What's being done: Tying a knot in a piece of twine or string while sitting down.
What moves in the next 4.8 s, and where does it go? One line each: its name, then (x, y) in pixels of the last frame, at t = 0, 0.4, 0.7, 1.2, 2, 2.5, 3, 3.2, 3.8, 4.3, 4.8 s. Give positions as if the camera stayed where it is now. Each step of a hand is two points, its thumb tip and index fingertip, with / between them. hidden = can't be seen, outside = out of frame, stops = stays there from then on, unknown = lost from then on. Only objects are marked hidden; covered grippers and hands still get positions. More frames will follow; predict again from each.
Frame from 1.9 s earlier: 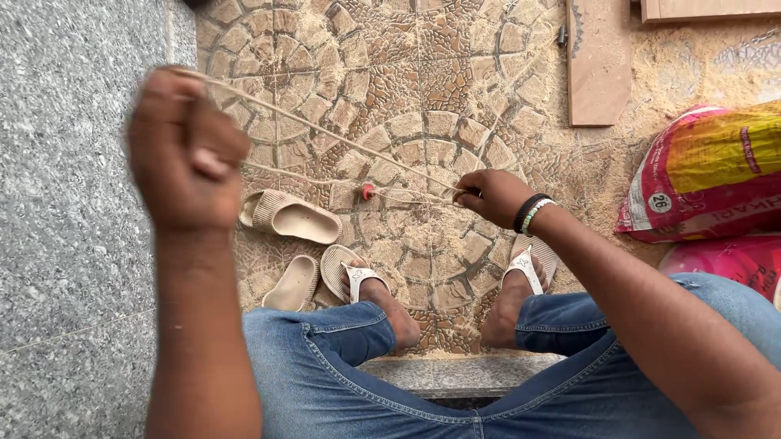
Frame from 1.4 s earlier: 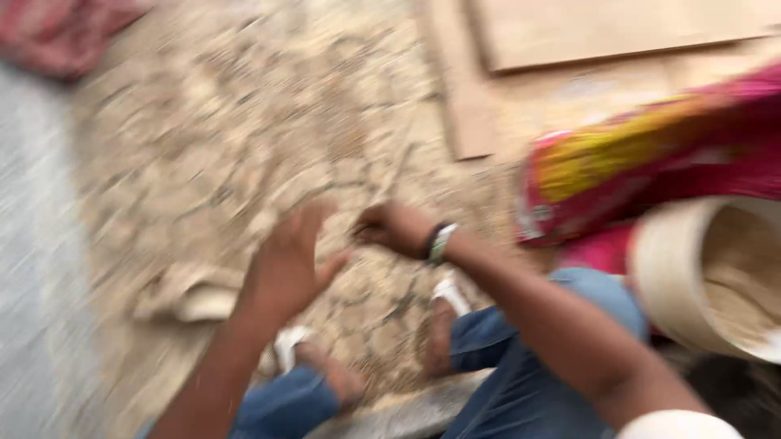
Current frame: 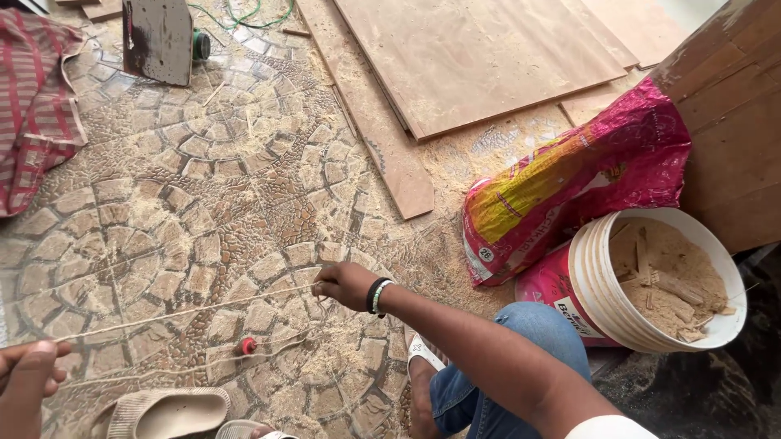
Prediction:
beige twine: (195, 310) (247, 310) (299, 311) (303, 328) (272, 330) (283, 354) hidden hidden hidden (301, 327) (306, 328)
left hand: (54, 348)/(63, 356) (232, 326)/(214, 300) (306, 324)/(297, 301) (291, 332)/(285, 339) (198, 315)/(218, 322) (189, 366)/(187, 383) (323, 336)/(302, 317) (306, 333)/(295, 333) (304, 325)/(296, 328) (289, 322)/(282, 347) (301, 321)/(290, 339)
right hand: (316, 290)/(318, 290) (305, 300)/(306, 299) (306, 317)/(308, 317) (314, 324)/(310, 324) (327, 350)/(330, 349) (323, 323)/(327, 322) (319, 328)/(321, 325) (310, 328)/(305, 326) (312, 329)/(309, 326) (309, 332)/(310, 332) (304, 323)/(297, 315)

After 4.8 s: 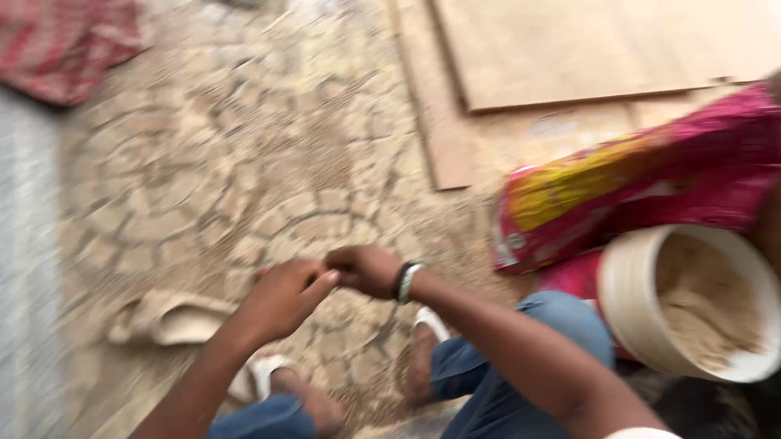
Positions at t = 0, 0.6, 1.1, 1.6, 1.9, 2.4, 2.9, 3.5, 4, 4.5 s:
beige twine: (333, 284) (340, 287) (346, 289) (355, 298) (357, 290) (338, 271) (344, 277) (340, 254) (349, 242) (346, 270)
small dark metal cylinder: hidden (334, 302) (348, 300) (351, 307) (350, 304) (347, 299) (345, 293) hidden hidden hidden
left hand: (333, 276)/(317, 291) (340, 284)/(323, 301) (349, 288)/(330, 306) (350, 291)/(330, 309) (355, 293)/(335, 307) (343, 288)/(321, 304) (340, 287)/(321, 303) (326, 283)/(307, 299) (291, 245)/(288, 258) (337, 273)/(338, 279)
right hand: (331, 279)/(325, 269) (339, 297)/(347, 288) (343, 289)/(348, 297) (347, 276)/(355, 294) (349, 276)/(359, 292) (336, 269)/(333, 275) (336, 261)/(338, 270) (352, 235)/(352, 244) (408, 192)/(418, 169) (334, 287)/(326, 275)

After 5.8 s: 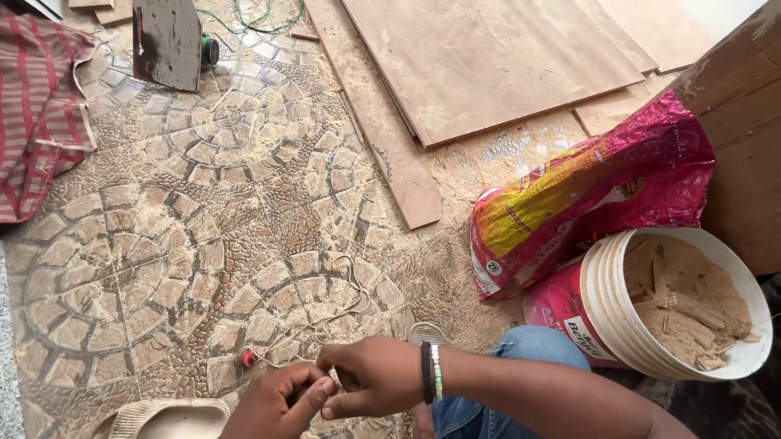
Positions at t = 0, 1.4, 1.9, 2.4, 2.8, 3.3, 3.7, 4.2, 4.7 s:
beige twine: (330, 317) (313, 341) (338, 311) (339, 309) (340, 351) (337, 332) (334, 322) (328, 323) (341, 317)
small dark metal cylinder: hidden (340, 326) (307, 388) (315, 385) (328, 389) (311, 380) (311, 393) (300, 391) (308, 359)
left hand: (326, 383)/(323, 397) (306, 379)/(274, 339) (330, 384)/(331, 352) (334, 381)/(331, 390) (335, 390)/(327, 406) (319, 384)/(316, 387) (329, 395)/(330, 390) (328, 387)/(332, 378) (313, 368)/(316, 352)
right hand: (329, 408)/(326, 371) (337, 333)/(323, 301) (319, 377)/(313, 366) (324, 375)/(321, 365) (343, 309)/(338, 313) (351, 292)/(346, 269) (333, 406)/(323, 386) (337, 387)/(342, 373) (374, 277)/(374, 289)

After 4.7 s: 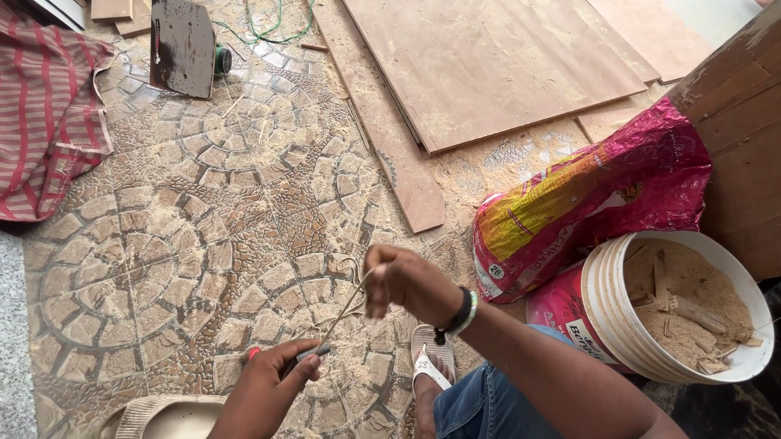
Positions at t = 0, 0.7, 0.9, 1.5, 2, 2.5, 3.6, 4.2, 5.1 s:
beige twine: (344, 311) (380, 259) (330, 322) (337, 318) (343, 315) (332, 319) (339, 305) (372, 303) (361, 338)
small dark metal cylinder: (312, 354) (276, 343) (287, 345) (311, 367) (314, 376) (321, 382) (315, 349) (405, 264) (366, 383)
left hand: (317, 361)/(320, 347) (286, 340)/(288, 328) (291, 338)/(300, 336) (305, 355)/(319, 368) (322, 374)/(320, 383) (336, 388)/(338, 381) (236, 345)/(241, 354) (347, 383)/(328, 316) unknown
right hand: (376, 270)/(376, 283) (460, 193)/(458, 193) (382, 273)/(376, 237) (327, 379)/(312, 354) (333, 380)/(328, 366) (335, 379)/(337, 374) (385, 246)/(375, 269) (353, 367)/(360, 361) (412, 286)/(410, 281)

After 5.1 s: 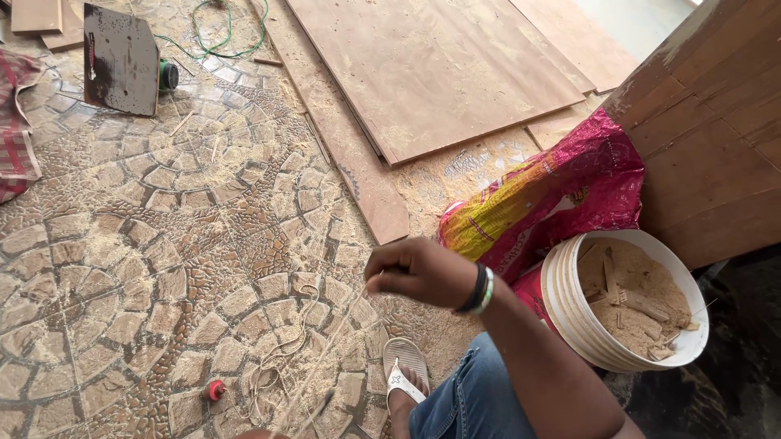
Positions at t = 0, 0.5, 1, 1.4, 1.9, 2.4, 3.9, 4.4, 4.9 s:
beige twine: (320, 354) (286, 340) (252, 326) (184, 400) (292, 329) (305, 338) (309, 363) (290, 326) (293, 354)
small dark metal cylinder: (326, 400) (330, 372) (334, 349) (336, 334) (367, 232) (332, 391) (363, 312) (386, 281) (373, 300)
right hand: (370, 297)/(368, 293) (339, 318)/(323, 281) (317, 427)/(296, 401) (333, 357)/(335, 350) (374, 242)/(359, 244) (333, 418)/(317, 401) (366, 318)/(367, 315) (385, 286)/(393, 282) (377, 302)/(366, 299)

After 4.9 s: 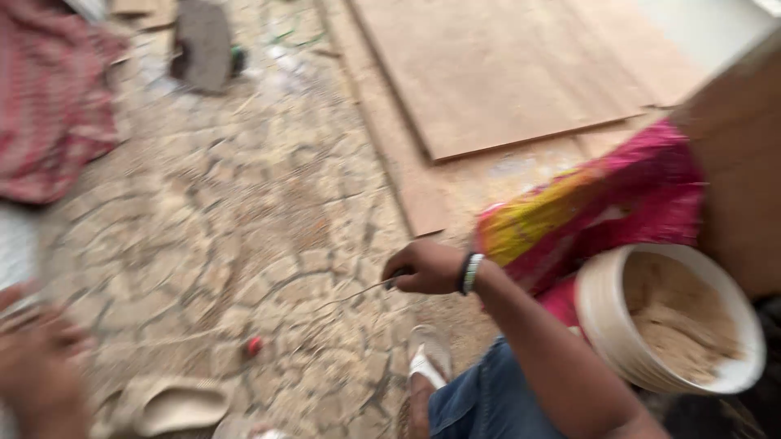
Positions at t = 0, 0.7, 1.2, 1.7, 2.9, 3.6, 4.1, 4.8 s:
beige twine: (311, 317) (307, 304) (310, 308) (319, 299) (357, 305) (319, 306) (349, 264) (354, 295)
small dark metal cylinder: (394, 279) (354, 312) (348, 310) hidden (371, 306) (382, 296) (374, 322) (305, 317)
right hand: (398, 282)/(388, 277) (355, 325)/(342, 317) (347, 326)/(333, 315) (344, 337)/(344, 330) (367, 314)/(363, 311) (385, 306)/(372, 299) (378, 343)/(355, 332) (379, 287)/(368, 277)

